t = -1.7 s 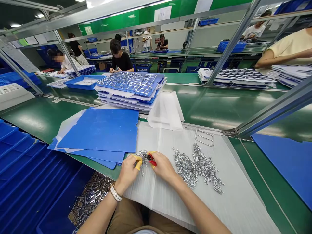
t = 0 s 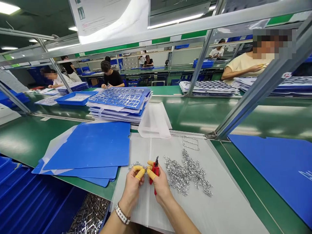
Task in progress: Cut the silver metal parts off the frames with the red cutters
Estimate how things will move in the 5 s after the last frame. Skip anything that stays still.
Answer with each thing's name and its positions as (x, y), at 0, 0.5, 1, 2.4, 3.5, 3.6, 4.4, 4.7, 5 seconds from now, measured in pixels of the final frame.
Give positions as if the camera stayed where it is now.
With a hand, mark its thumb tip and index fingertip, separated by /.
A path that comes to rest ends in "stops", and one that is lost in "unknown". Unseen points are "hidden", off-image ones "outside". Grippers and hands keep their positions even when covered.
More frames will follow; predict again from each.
red cutters: (155, 171) (156, 170) (161, 173) (168, 185) stops
small silver metal part: (146, 169) (147, 168) (152, 169) (158, 178) (159, 181) (159, 181) (157, 178) (158, 178) (159, 179)
left hand: (145, 169)/(144, 170) (148, 169)/(145, 169) (153, 171)/(150, 171) (155, 178)/(156, 176) (155, 182)/(160, 181) (156, 181)/(159, 182) (156, 178)/(155, 177) (155, 179)/(156, 177) (156, 179)/(159, 179)
right hand: (147, 169)/(149, 162) (149, 169)/(151, 162) (153, 171)/(155, 164) (171, 188)/(166, 179) (174, 192)/(168, 187) (174, 193)/(171, 192) (172, 189)/(174, 191) (171, 190)/(173, 190) (171, 190)/(169, 188)

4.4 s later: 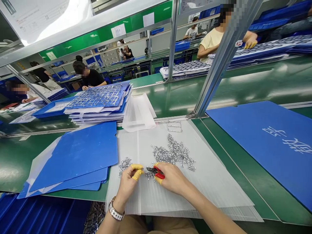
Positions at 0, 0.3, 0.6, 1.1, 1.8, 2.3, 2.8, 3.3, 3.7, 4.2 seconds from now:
red cutters: (156, 172) (156, 172) (157, 173) (157, 174) (156, 167) (157, 167) (145, 168) (141, 171) (144, 168) (147, 172)
left hand: (142, 170)/(142, 168) (141, 170)/(143, 168) (142, 171)/(145, 169) (142, 172)/(146, 172) (144, 169)/(144, 167) (127, 173)/(130, 169) (136, 173)/(137, 172) (134, 170)/(133, 170) (133, 169)/(133, 166) (133, 171)/(134, 169)
right hand: (159, 175)/(160, 176) (158, 176)/(159, 176) (158, 176)/(156, 175) (160, 177)/(159, 178) (152, 169)/(150, 164) (157, 169)/(154, 168) (140, 170)/(138, 163) (139, 171)/(135, 166) (141, 169)/(140, 164) (148, 174)/(145, 169)

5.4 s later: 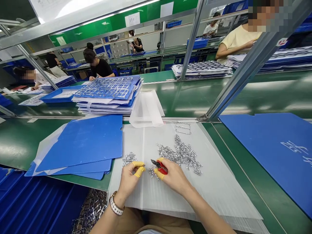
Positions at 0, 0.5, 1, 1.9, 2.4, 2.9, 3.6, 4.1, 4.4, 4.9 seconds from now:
red cutters: (160, 167) (159, 165) (135, 161) (145, 163) (142, 161) (147, 160) (149, 161) (149, 161) (152, 163) (151, 165)
left hand: (142, 167)/(144, 164) (132, 165)/(136, 163) (125, 162)/(128, 162) (134, 159)/(135, 162) (138, 165)/(139, 165) (138, 162)/(136, 159) (141, 164)/(139, 162) stops
right hand: (158, 169)/(157, 168) (160, 166)/(158, 164) (138, 162)/(135, 158) (147, 168)/(144, 163) (143, 166)/(139, 157) (142, 161)/(142, 153) (144, 163)/(143, 154) (145, 163)/(144, 156) stops

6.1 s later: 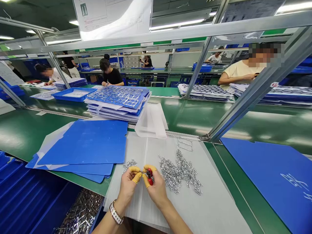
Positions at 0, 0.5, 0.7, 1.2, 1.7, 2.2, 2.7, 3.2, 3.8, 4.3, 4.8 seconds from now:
red cutters: (150, 177) (152, 174) (157, 175) (157, 182) (157, 185) (158, 181) (151, 192) (163, 179) (135, 164) (144, 164) (142, 166)
small silver metal part: (142, 172) (145, 173) (145, 172) (147, 178) (148, 180) (147, 177) (143, 174) hidden hidden hidden hidden
left hand: (142, 173)/(140, 170) (145, 172)/(143, 171) (146, 173)/(143, 171) (147, 179)/(145, 177) (146, 180)/(146, 180) (147, 178)/(145, 176) (143, 172)/(142, 170) (154, 180)/(155, 181) (126, 168)/(129, 168) (133, 169)/(134, 169) (140, 168)/(141, 168)
right hand: (146, 175)/(145, 168) (150, 174)/(147, 166) (159, 178)/(154, 171) (161, 185)/(156, 181) (161, 186)/(157, 183) (160, 185)/(158, 181) (154, 193)/(146, 182) (161, 177)/(158, 170) (137, 165)/(134, 163) (146, 167)/(142, 164) (143, 171)/(140, 159)

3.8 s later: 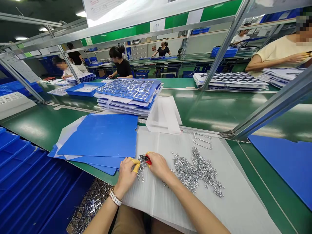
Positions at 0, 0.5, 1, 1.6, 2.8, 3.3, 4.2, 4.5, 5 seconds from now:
red cutters: (146, 159) (157, 160) (155, 162) (164, 165) (170, 172) (170, 177) (169, 180) (170, 181) (172, 183)
small silver metal part: hidden hidden hidden (155, 164) (160, 170) (158, 170) (159, 174) (160, 173) (161, 171)
left hand: (138, 163)/(141, 163) (145, 164)/(146, 165) (153, 164)/(154, 165) (155, 164)/(152, 161) (162, 171)/(158, 167) (157, 170)/(154, 166) (156, 173)/(157, 172) (159, 174)/(157, 171) (161, 171)/(157, 168)
right hand: (149, 161)/(146, 158) (158, 163)/(154, 160) (156, 167)/(152, 155) (157, 165)/(159, 155) (165, 172)/(163, 164) (171, 180)/(169, 175) (173, 184)/(170, 183) (173, 184)/(170, 184) (170, 182)/(164, 174)

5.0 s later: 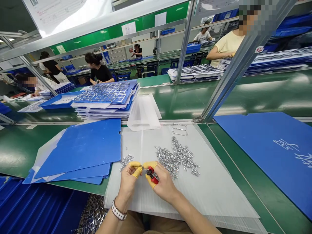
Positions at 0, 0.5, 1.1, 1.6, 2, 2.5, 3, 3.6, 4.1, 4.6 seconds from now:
red cutters: (153, 176) (156, 169) (152, 168) (150, 160) (148, 162) (155, 174) (155, 176) (161, 168) (155, 174) (163, 167)
small silver metal part: (143, 167) (142, 167) (141, 167) (142, 167) (141, 169) (145, 173) (145, 174) (149, 172) (148, 168) hidden
left hand: (142, 167)/(140, 165) (142, 167)/(139, 165) (140, 167)/(137, 165) (141, 168)/(139, 166) (141, 170)/(139, 168) (144, 174)/(143, 172) (144, 175)/(143, 174) (149, 172)/(147, 170) (150, 170)/(147, 168) (156, 175)/(160, 171)
right hand: (151, 175)/(145, 170) (151, 170)/(150, 165) (149, 170)/(147, 166) (143, 163)/(144, 160) (144, 166)/(143, 164) (159, 177)/(153, 171) (161, 178)/(156, 177) (157, 170)/(155, 167) (154, 173)/(149, 167) (161, 167)/(158, 158)

